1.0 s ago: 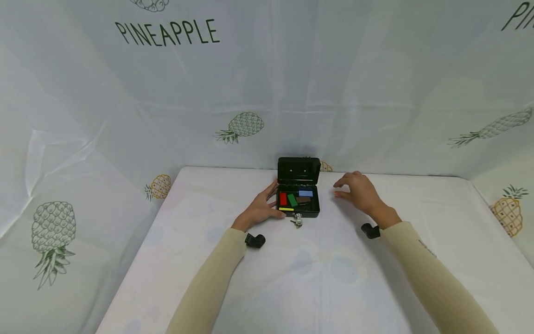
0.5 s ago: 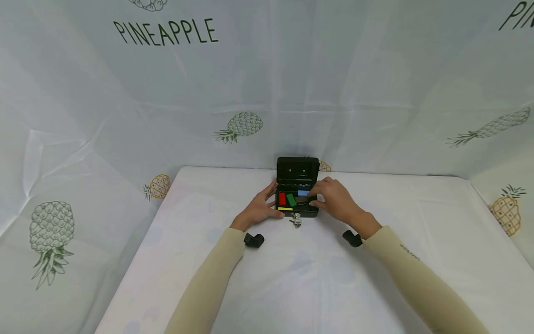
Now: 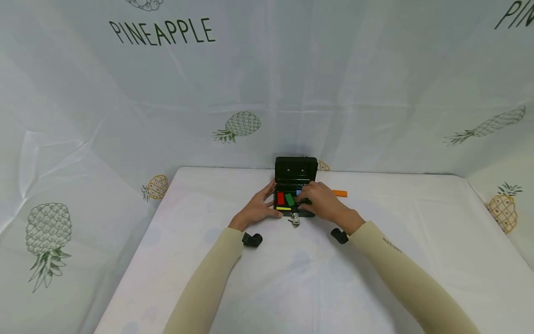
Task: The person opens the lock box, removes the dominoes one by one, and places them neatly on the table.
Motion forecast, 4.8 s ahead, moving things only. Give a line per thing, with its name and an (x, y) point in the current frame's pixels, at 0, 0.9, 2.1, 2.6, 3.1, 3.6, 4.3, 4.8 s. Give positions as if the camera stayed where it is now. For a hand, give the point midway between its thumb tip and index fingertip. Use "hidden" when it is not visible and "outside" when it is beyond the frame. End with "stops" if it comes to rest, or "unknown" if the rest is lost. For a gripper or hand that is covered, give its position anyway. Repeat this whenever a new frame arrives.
right hand: (299, 208) (296, 210) (299, 201) (301, 201) stops

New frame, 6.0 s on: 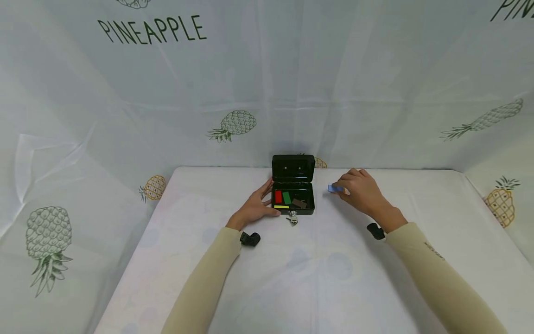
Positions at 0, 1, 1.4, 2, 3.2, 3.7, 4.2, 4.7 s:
right hand: (341, 192) (346, 200) (345, 201) (345, 200) (312, 195) (303, 200) (301, 203) (301, 205)

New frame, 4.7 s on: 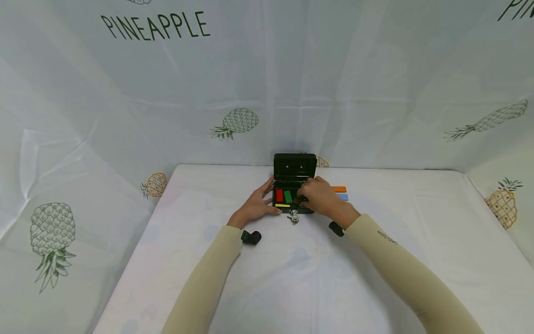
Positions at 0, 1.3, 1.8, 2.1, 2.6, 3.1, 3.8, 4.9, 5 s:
brown domino: (299, 199) (300, 194) (317, 190) (330, 193) (341, 200) (342, 203) (341, 204) hidden hidden
right hand: (302, 205) (303, 196) (321, 193) (335, 196) (347, 204) (348, 207) (347, 209) (332, 200) (328, 199)

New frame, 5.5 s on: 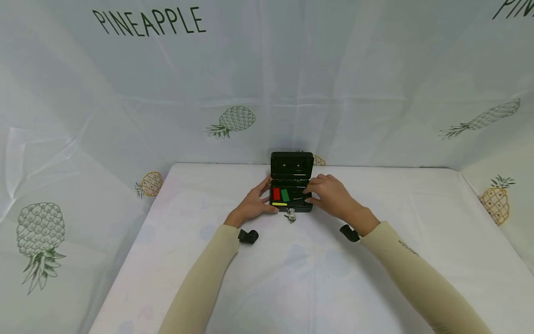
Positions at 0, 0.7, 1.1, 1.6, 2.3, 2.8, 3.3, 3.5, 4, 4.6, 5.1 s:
green domino: (285, 195) (285, 195) (285, 195) (285, 195) (285, 193) (286, 194) (288, 194) (288, 194) (296, 187) (320, 188) (336, 197)
right hand: (308, 200) (298, 202) (296, 203) (288, 197) (285, 196) (291, 195) (289, 195) (289, 195) (296, 190) (321, 191) (339, 201)

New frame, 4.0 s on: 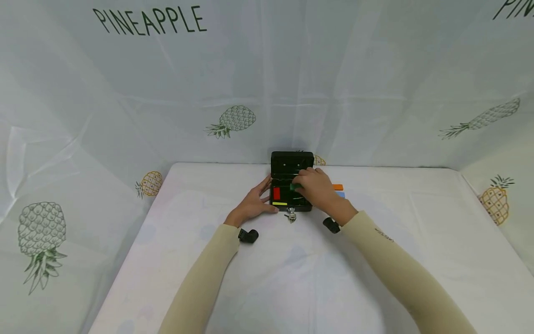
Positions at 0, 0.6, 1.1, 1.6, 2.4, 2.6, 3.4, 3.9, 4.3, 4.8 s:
green domino: (296, 186) (320, 187) (336, 197) (341, 207) stops
right hand: (297, 189) (321, 190) (339, 201) (345, 210) (342, 215) (342, 215) (340, 212) (326, 202) (309, 194) (293, 196)

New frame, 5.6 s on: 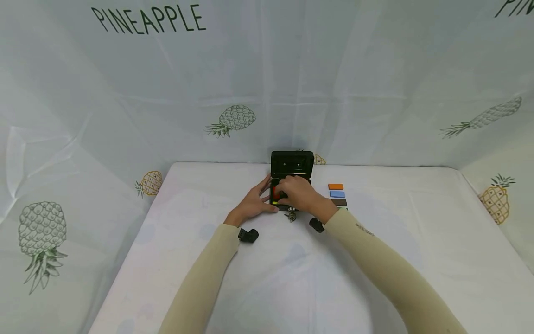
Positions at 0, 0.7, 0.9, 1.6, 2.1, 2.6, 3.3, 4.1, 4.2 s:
yellow domino: (276, 202) (276, 202) (277, 203) (280, 200) (280, 199) (282, 198) (308, 190) (336, 199) (337, 200)
right hand: (278, 202) (279, 204) (280, 204) (282, 200) (280, 203) (282, 200) (308, 195) (336, 204) (337, 206)

